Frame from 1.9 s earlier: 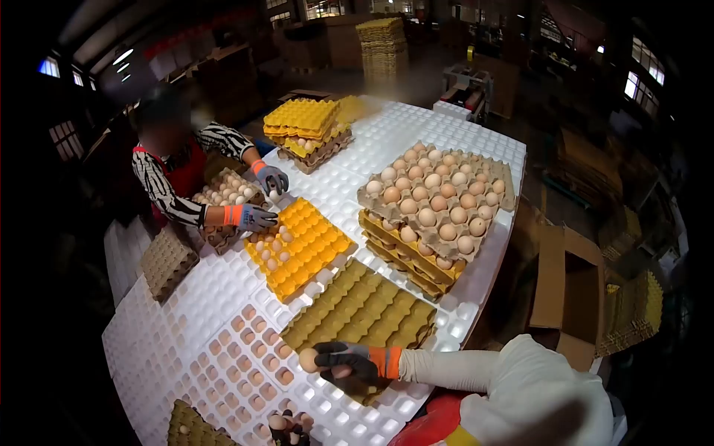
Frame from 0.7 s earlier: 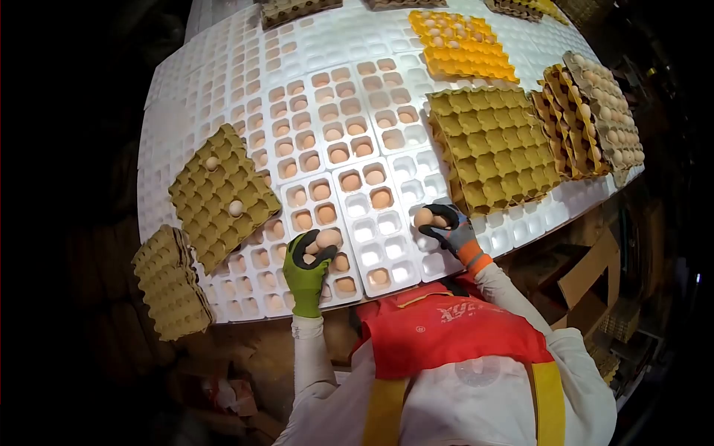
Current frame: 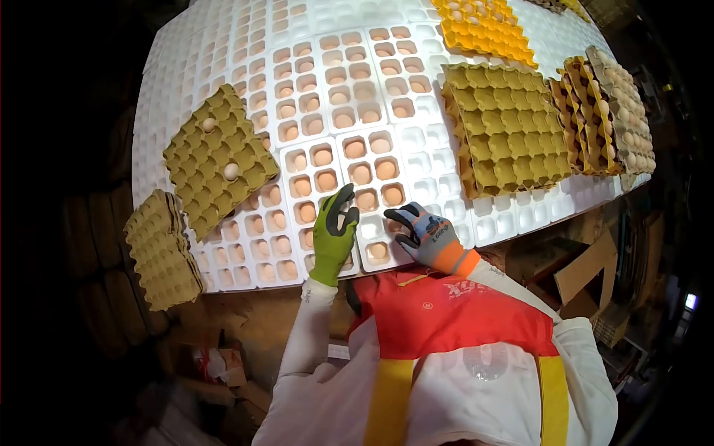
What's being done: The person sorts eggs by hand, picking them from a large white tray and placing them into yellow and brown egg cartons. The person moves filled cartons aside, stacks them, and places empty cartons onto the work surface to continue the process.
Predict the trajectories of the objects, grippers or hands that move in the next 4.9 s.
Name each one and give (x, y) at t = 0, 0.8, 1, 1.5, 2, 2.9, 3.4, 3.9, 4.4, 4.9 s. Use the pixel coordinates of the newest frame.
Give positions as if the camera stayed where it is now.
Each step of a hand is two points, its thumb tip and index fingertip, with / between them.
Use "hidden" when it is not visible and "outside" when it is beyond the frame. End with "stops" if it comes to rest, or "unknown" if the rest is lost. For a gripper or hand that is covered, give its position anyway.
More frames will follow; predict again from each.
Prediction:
olive-green empty egg cartons: (504, 128) (504, 128) (504, 128) (494, 123) (544, 125) (633, 110) stops
handful of eggs: (396, 225) (395, 208) (395, 208) hidden hidden hidden hidden hidden hidden hidden
handful of eggs: hidden hidden hidden hidden hidden hidden (482, 141) (479, 135) (480, 134) (474, 123)
handful of eggs: hidden hidden hidden hidden hidden hidden (496, 160) (511, 139) (509, 133) (511, 120)
left hand: (355, 212)/(350, 188) (361, 191)/(339, 164) (362, 189)/(358, 178) (218, 306)/(201, 311) (357, 234)/(334, 214) (488, 200)/(491, 178) (487, 173)/(489, 155) (487, 142)/(485, 122) (483, 139)/(476, 127) (479, 141)/(477, 131)
right hand: (400, 241)/(387, 219) (488, 217)/(484, 208) (486, 228)/(484, 218) (547, 145)/(564, 134) (601, 137)/(594, 119) (517, 198)/(518, 183) (497, 170)/(497, 155) (515, 148)/(508, 132) (510, 140)/(506, 125) (512, 129)/(511, 113)

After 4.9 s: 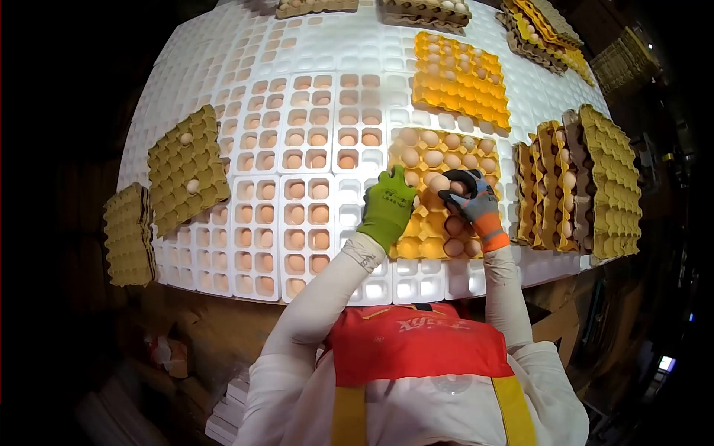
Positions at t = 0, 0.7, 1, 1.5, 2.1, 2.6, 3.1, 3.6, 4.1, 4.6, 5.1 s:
handful of eggs: (409, 184) (349, 191) (342, 218) hidden hidden hidden hidden hidden hidden hidden hidden
handful of eggs: (446, 186) (371, 168) (364, 193) hidden hidden hidden hidden hidden hidden hidden hidden
handful of eggs: hidden hidden hidden hidden (403, 160) (417, 146) (391, 134) (409, 131) (331, 245) (348, 289) hidden
handful of eggs: hidden hidden hidden (437, 179) (471, 166) (464, 145) (424, 121) (465, 149) (400, 256) (372, 274) hidden
left hand: (411, 203)/(410, 193) (356, 197)/(358, 188) (347, 223)/(347, 209) (407, 200)/(409, 179) (414, 164)/(411, 145) (416, 168)/(420, 152) (393, 125)/(393, 118) (411, 135)/(408, 124) (338, 253)/(329, 235) (353, 291)/(351, 274) (389, 300)/(404, 278)
right hand: (443, 195)/(448, 179) (371, 182)/(368, 170) (356, 216)/(350, 200) (442, 187)/(443, 174) (467, 178)/(470, 157) (467, 142)/(459, 132) (416, 136)/(419, 133) (470, 161)/(461, 140) (398, 268)/(396, 246) (370, 278)/(365, 262) (431, 293)/(426, 277)

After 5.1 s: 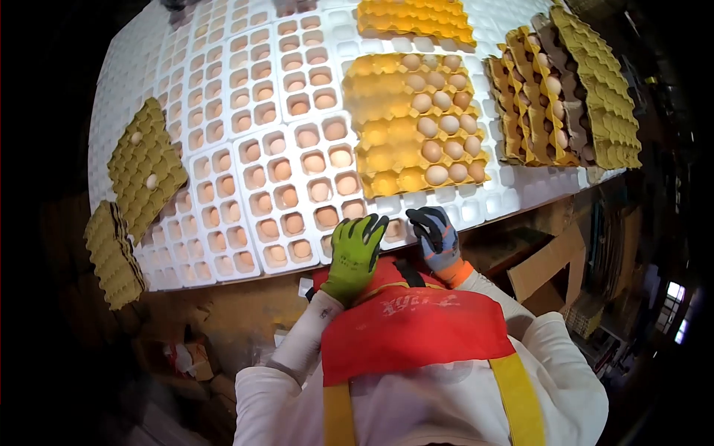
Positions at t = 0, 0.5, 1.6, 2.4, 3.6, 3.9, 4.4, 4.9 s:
yellow egg carton: (415, 123) (416, 121) (258, 166) stops
handful of eggs: hidden hidden (263, 208) (254, 212) (328, 222) (385, 199) (393, 148) hidden
handful of eggs: hidden hidden (303, 195) (308, 191) (434, 233) (430, 213) (411, 172) hidden
left hand: (374, 247)/(385, 219) (390, 135)/(357, 127) (288, 239)/(286, 224) (265, 246)/(261, 228) (322, 238)/(327, 210) (392, 208)/(398, 186) (393, 157)/(406, 132) (253, 198)/(248, 174)
right hand: (420, 231)/(410, 214) (464, 113)/(477, 106) (319, 232)/(305, 215) (304, 201)/(306, 177) (426, 241)/(433, 223) (420, 214)/(418, 194) (407, 172)/(403, 161) (302, 185)/(299, 158)

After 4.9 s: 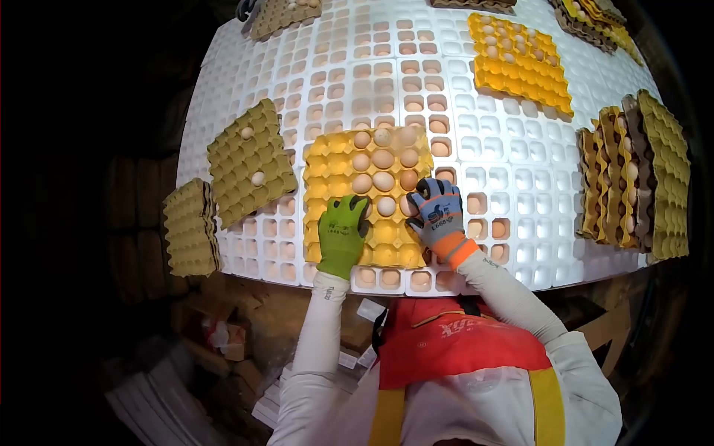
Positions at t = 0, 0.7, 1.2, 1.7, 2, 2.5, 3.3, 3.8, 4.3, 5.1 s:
handful of eggs: (363, 207) (360, 178) (351, 189) (382, 178) (473, 178) (480, 143) hidden hidden hidden hidden
handful of eggs: (411, 205) (421, 201) (424, 198) (418, 179) (510, 182) (514, 156) hidden hidden hidden hidden
handful of eggs: hidden hidden hidden hidden hidden hidden (364, 157) (361, 136) (362, 114) (468, 83)
handful of eggs: hidden hidden hidden hidden hidden hidden (409, 156) (410, 144) (429, 124) (529, 113)
left hand: (363, 224)/(365, 202) (360, 194)/(362, 176) (346, 184)/(353, 168) (386, 188)/(380, 168) (471, 192)/(474, 173) (482, 147)/(485, 135) (364, 169)/(366, 148) (361, 144)/(361, 125) (364, 115)/(358, 103) (466, 87)/(471, 73)
right hand: (409, 223)/(413, 199) (418, 215)/(422, 193) (431, 201)/(422, 187) (420, 183)/(424, 171) (506, 189)/(512, 178) (509, 154)/(509, 139) (409, 164)/(412, 147) (408, 155)/(408, 133) (425, 129)/(427, 121) (522, 106)/(531, 95)

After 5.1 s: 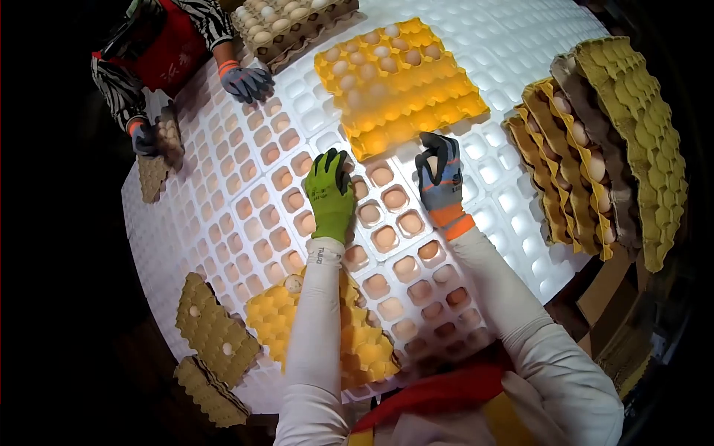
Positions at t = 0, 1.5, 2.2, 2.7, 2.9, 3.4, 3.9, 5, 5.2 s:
yellow egg carton: (321, 329) (310, 364) (305, 311) (294, 295) stops
stack of olive-brown empty cartons: (210, 391) (210, 391) (210, 391) (210, 391) (210, 391) (211, 388) (201, 385) (407, 368) (462, 391)
left hand: (344, 175)/(341, 154) (274, 345)/(257, 328) (274, 348)/(253, 339) (289, 382)/(272, 379) (278, 399)/(267, 397) (241, 412)/(228, 409) (211, 410)/(205, 418) (425, 409)/(417, 388) (460, 404)/(433, 398)
right hand: (418, 160)/(423, 138) (360, 353)/(359, 319) (345, 305)/(349, 272) (334, 370)/(298, 346) (403, 366)/(383, 350) (412, 363)/(402, 347) (402, 379)/(397, 361) (589, 301)/(586, 287) (638, 248)/(635, 236)

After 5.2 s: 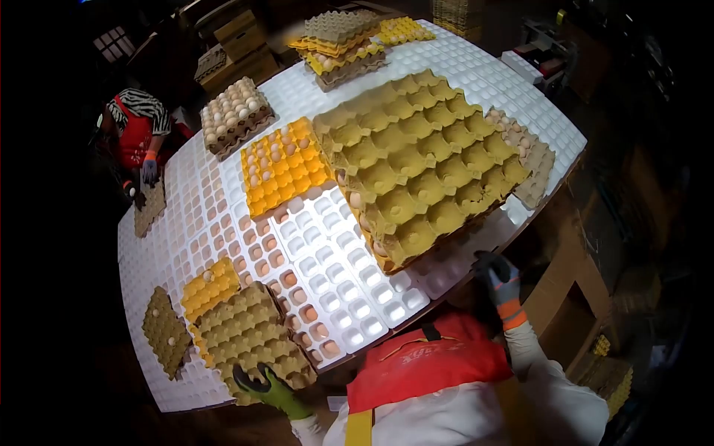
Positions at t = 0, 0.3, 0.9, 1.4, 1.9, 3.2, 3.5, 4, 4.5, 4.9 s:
olive-green empty egg cartons: (418, 162) (413, 156) (237, 329) (247, 346) (256, 340) stops
stack of olive-brown empty cartons: (252, 340) (227, 358) hidden hidden hidden hidden hidden hidden hidden hidden
partly filled gray-brown egg carton: (524, 156) (524, 156) (524, 156) (524, 156) (524, 156) (512, 152) (532, 137) (547, 126) (550, 115) (549, 114)
left hand: (265, 363)/(249, 354) (403, 240)/(347, 210) (232, 387)/(204, 369) (231, 397)/(215, 380) (243, 340)/(224, 328) (512, 184)/(496, 178) (537, 157)/(514, 154) (549, 141)/(532, 131) (567, 211)/(547, 188) (342, 237)/(336, 231)
right hand: (489, 263)/(484, 252) (528, 151)/(519, 137) (311, 363)/(305, 342) (302, 369)/(292, 348) (387, 316)/(385, 306) (528, 137)/(526, 126) (547, 126)/(543, 118) (566, 129)/(566, 124) (546, 113)/(542, 108) (462, 172)/(453, 176)

